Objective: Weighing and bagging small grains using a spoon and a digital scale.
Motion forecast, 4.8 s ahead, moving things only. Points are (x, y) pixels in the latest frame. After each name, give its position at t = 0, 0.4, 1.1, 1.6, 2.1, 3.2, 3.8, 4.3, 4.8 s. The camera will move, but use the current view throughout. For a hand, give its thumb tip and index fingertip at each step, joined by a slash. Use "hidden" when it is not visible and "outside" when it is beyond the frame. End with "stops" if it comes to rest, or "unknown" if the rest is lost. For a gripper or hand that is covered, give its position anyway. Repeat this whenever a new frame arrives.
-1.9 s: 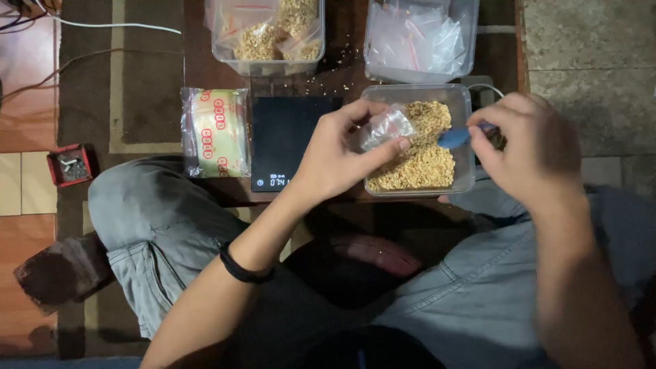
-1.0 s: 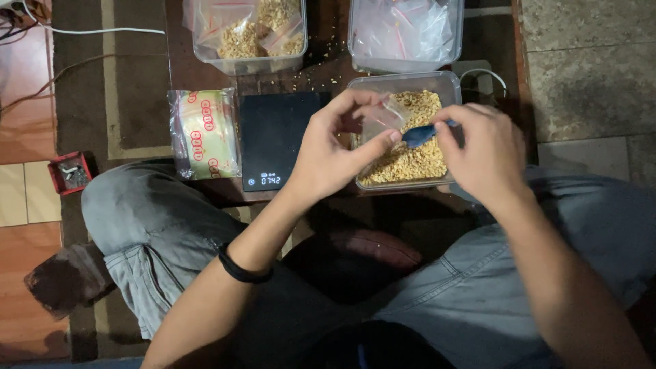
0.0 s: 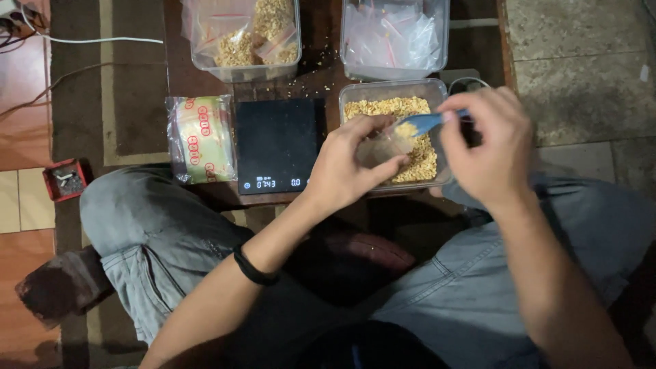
blue plastic spoon: (435, 120) (445, 131) (461, 119) (450, 123) (412, 151) (412, 131) (417, 151) (440, 129) (453, 117)
left hand: (404, 163)/(390, 122) (394, 151)/(386, 119) (397, 167)/(389, 129) (393, 153)/(385, 122) (397, 154)/(387, 126) (398, 164)/(392, 131) (396, 162)/(391, 130) (395, 161)/(389, 130) (398, 167)/(386, 136)
right hand: (451, 118)/(445, 112) (461, 129)/(455, 123) (475, 112)/(470, 115) (466, 119)/(466, 115) (417, 153)/(413, 149) (429, 125)/(420, 124) (426, 146)/(423, 148) (454, 126)/(449, 125) (467, 113)/(460, 116)

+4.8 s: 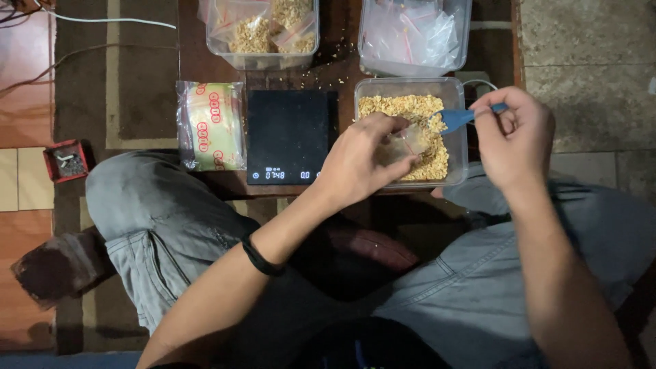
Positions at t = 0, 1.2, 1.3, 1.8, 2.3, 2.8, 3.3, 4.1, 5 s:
blue plastic spoon: (468, 116) (423, 139) (427, 135) (480, 112) (457, 126) (419, 148) (430, 137) (467, 111) (418, 140)
small clear zip bag: (401, 145) (396, 121) (396, 122) (401, 136) (398, 127) (395, 122) (402, 129) (398, 133) (393, 122)
left hand: (411, 162)/(401, 130) (411, 132)/(399, 105) (411, 133)/(399, 104) (418, 156)/(407, 120) (409, 138)/(400, 114) (408, 134)/(397, 107) (414, 139)/(407, 103) (406, 149)/(399, 111) (404, 130)/(394, 104)
right hand: (483, 112)/(475, 114) (430, 136)/(427, 134) (438, 132)/(437, 129) (492, 108)/(487, 108) (472, 125)/(467, 120) (426, 143)/(423, 143) (429, 140)/(428, 136) (486, 106)/(480, 107) (429, 135)/(424, 132)

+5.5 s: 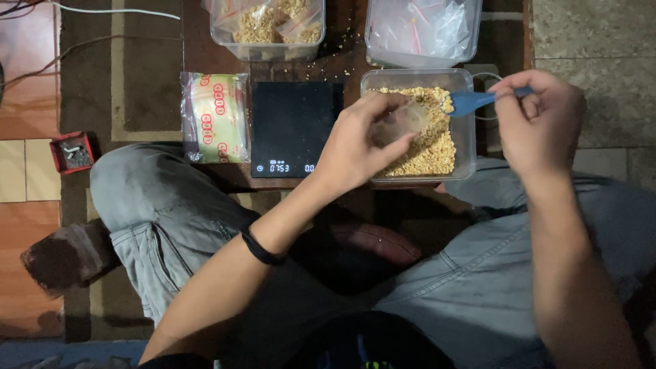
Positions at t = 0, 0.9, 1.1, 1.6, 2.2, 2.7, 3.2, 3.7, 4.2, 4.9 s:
blue plastic spoon: (484, 98) (456, 129) (451, 135) (440, 141) stops
small clear zip bag: (398, 124) (404, 112) (407, 114) (427, 112) (437, 108) (434, 116) (419, 119) (424, 120) (424, 116) (422, 123)
left hand: (408, 139)/(404, 103) (413, 129)/(407, 95) (418, 133)/(409, 94) (428, 150)/(408, 90) (419, 143)/(415, 120) (389, 122)/(395, 102) (394, 131)/(396, 107) (393, 131)/(393, 108) (393, 132)/(395, 107) (410, 129)/(401, 111)
right hand: (503, 93)/(495, 94) (465, 124)/(462, 124) (459, 132)/(457, 128) (413, 138)/(424, 106) (429, 117)/(428, 102) (447, 120)/(443, 111) (440, 124)/(435, 109) (442, 128)/(449, 107) (449, 125)/(447, 112) (449, 132)/(448, 121)

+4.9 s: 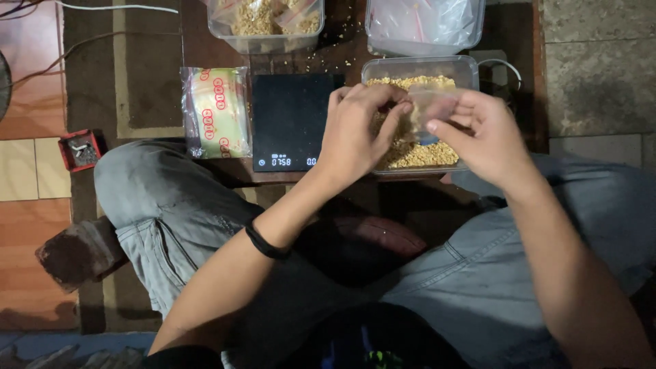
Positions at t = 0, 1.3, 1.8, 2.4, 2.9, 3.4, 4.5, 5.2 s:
blue plastic spoon: (432, 137) hidden hidden (445, 125) (445, 105) (421, 122) (459, 101) (460, 98)
small clear zip bag: (423, 113) (409, 109) (404, 107) (403, 99) (396, 97) (395, 97) (398, 112) (399, 112)
left hand: (410, 119)/(401, 101) (428, 122)/(392, 71) (427, 126)/(402, 74) (420, 122)/(398, 82) (419, 121)/(390, 66) (416, 117)/(394, 73) (415, 127)/(406, 89) (410, 126)/(404, 87)
right hand: (451, 122)/(450, 111) (430, 109)/(428, 100) (423, 118)/(429, 107) (460, 116)/(453, 99) (463, 104)/(464, 104) (431, 124)/(430, 121) (483, 96)/(478, 96) (479, 96)/(477, 91)

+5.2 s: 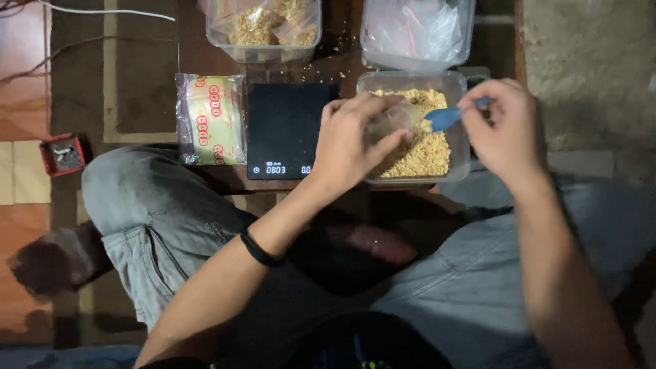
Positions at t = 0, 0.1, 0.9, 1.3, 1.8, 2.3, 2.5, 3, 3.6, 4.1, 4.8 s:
blue plastic spoon: (456, 112) (477, 104) (424, 133) (440, 123) (439, 107) (445, 122) (429, 133) (456, 113) (429, 114) (448, 119) (443, 126)
right hand: (467, 112)/(466, 107) (488, 103)/(482, 101) (433, 132)/(431, 125) (448, 122)/(445, 121) (453, 104)/(449, 98) (458, 122)/(455, 116) (437, 129)/(434, 129) (465, 114)/(461, 116) (438, 110)/(434, 109) (462, 116)/(456, 114) (453, 123)/(449, 122)

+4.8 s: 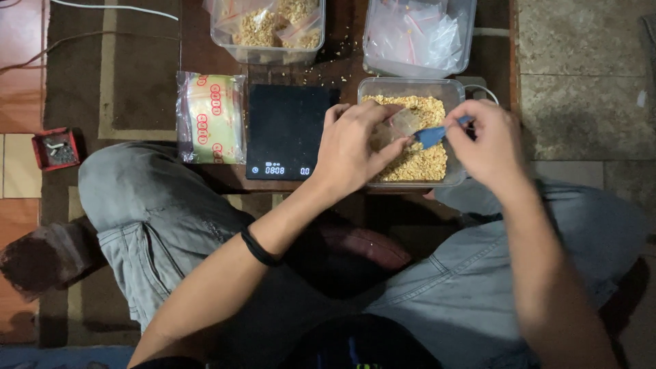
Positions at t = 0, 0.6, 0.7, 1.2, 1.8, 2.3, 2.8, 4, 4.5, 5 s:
blue plastic spoon: (443, 130) (440, 117) (431, 120) (454, 107) (468, 104) (427, 131) (456, 115) (433, 116) (471, 101) (425, 132)
right hand: (452, 128)/(449, 127) (451, 115)/(450, 113) (442, 120)/(442, 113) (467, 107)/(467, 104) (478, 105)/(474, 105) (434, 129)/(430, 128) (469, 115)/(467, 117) (443, 111)/(446, 108) (484, 97)/(488, 101) (430, 130)/(429, 129)

